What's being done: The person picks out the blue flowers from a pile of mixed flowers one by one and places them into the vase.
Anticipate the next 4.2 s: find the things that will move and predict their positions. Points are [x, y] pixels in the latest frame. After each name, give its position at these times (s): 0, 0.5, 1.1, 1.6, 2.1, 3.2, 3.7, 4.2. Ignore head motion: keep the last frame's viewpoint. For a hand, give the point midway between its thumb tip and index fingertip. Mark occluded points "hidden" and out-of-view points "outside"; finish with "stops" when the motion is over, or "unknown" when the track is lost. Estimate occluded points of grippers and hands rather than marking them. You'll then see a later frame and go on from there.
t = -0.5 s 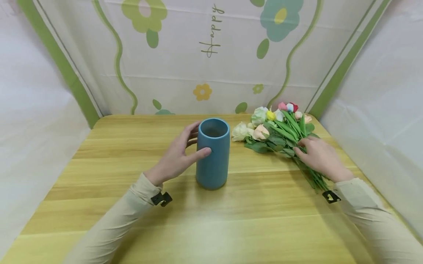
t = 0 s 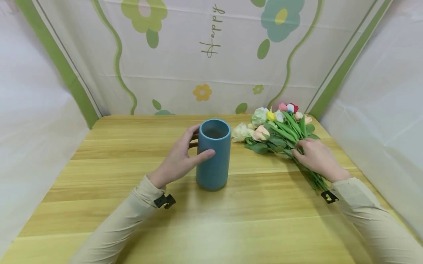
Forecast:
peach rose: [282, 148] [282, 148] [284, 145] [290, 142] [283, 138] [241, 169] [237, 183] [237, 183]
right hand: [296, 150] [292, 156] [295, 154] [298, 148] [284, 143] [238, 168] [251, 160] [301, 155]

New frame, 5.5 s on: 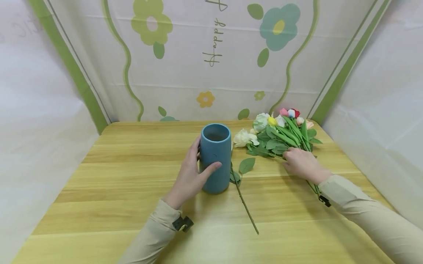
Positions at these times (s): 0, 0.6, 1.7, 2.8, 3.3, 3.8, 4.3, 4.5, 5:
white rose: [272, 154] [272, 154] [272, 147] [253, 167] [242, 181] [237, 188] stops
right hand: [288, 163] [289, 163] [281, 155] [253, 170] [242, 183] [237, 192] [237, 193] [237, 191] [240, 184]

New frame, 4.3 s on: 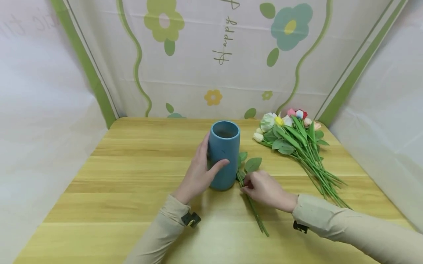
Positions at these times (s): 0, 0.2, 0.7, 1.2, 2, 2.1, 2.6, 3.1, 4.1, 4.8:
yellow tulip: [305, 150] [305, 150] [305, 150] [305, 150] [305, 150] [305, 150] [306, 152] [306, 152] [285, 154] [266, 159]
right hand: [244, 191] [244, 189] [247, 182] [265, 159] [307, 156] [311, 157] [312, 161] [317, 160] [285, 158] [266, 165]

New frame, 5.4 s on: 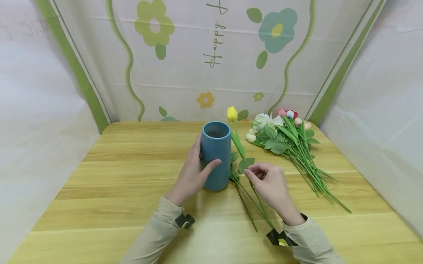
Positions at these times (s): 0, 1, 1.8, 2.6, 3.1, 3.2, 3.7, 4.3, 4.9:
yellow tulip: [247, 169] [237, 184] stops
right hand: [246, 173] [237, 189] [238, 191] [238, 191] [241, 185] [246, 181] [293, 160] [310, 150] [307, 155]

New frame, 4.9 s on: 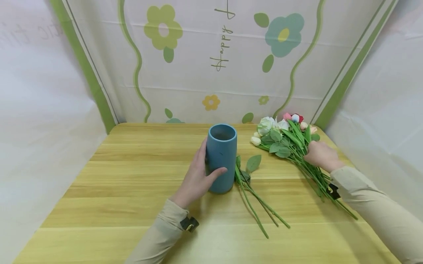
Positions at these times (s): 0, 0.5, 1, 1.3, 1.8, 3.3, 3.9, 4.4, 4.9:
pink tulip: [307, 150] [306, 150] [308, 146] [307, 145] [301, 142] [256, 166] [243, 180] stops
right hand: [312, 159] [312, 160] [315, 153] [313, 150] [303, 147] [255, 169] [241, 181] stops

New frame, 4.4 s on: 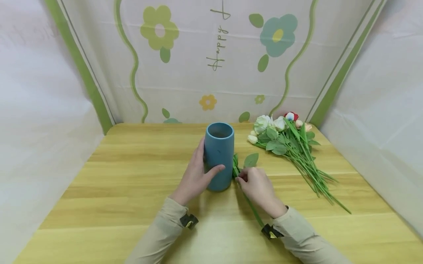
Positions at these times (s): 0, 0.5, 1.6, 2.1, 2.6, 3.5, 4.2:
right hand: [238, 181] [239, 180] [243, 177] [249, 173] [278, 159] [310, 145] [308, 151]

